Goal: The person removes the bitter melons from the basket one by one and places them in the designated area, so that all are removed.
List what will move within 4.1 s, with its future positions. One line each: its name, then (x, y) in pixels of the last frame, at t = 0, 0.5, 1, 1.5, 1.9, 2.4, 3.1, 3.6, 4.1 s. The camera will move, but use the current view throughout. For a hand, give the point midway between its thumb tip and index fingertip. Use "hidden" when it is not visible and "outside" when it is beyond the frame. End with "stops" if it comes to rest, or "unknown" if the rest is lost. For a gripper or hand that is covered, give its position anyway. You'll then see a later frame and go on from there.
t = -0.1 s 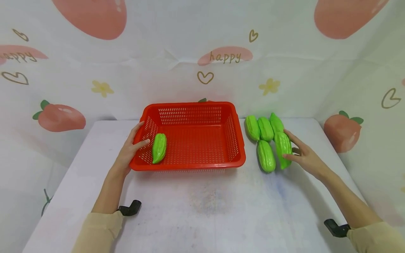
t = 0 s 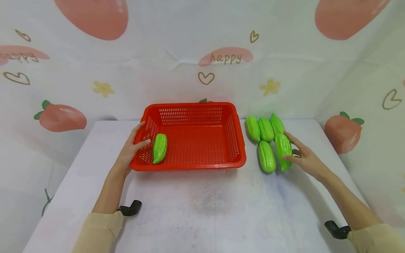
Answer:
green bitter melon: (283, 150) (280, 155) (279, 157) (279, 156) (280, 156) (277, 158) (282, 158) stops
right hand: (284, 144) (283, 149) (282, 151) (281, 150) (282, 150) (280, 153) (282, 148) (283, 140) (278, 136)

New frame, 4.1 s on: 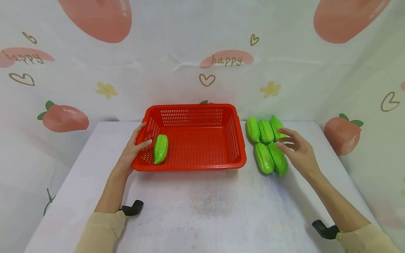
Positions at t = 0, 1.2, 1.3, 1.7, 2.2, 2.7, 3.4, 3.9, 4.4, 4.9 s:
right hand: (278, 137) (238, 128) (234, 128) (220, 126) (205, 128) (189, 131) (174, 133) (165, 135) (158, 139) (156, 140)

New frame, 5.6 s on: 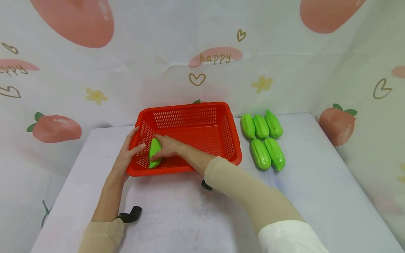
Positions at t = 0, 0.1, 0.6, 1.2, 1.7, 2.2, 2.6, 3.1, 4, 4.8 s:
green bitter melon: (155, 153) (155, 152) (154, 152) (154, 148) (156, 146) (159, 141) (165, 140) (174, 138) (194, 135) (208, 136)
right hand: (148, 147) (148, 147) (148, 147) (148, 142) (149, 139) (152, 135) (155, 133) (166, 130) (184, 126) (200, 129)

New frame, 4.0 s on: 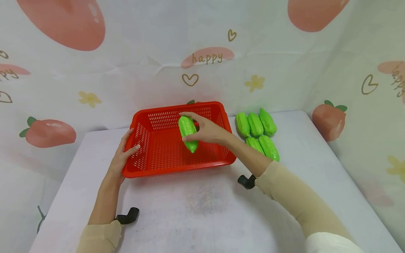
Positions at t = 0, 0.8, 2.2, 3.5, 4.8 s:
green bitter melon: (189, 134) (202, 135) (236, 134) (272, 140) (283, 147)
right hand: (178, 127) (194, 129) (232, 126) (269, 132) (280, 140)

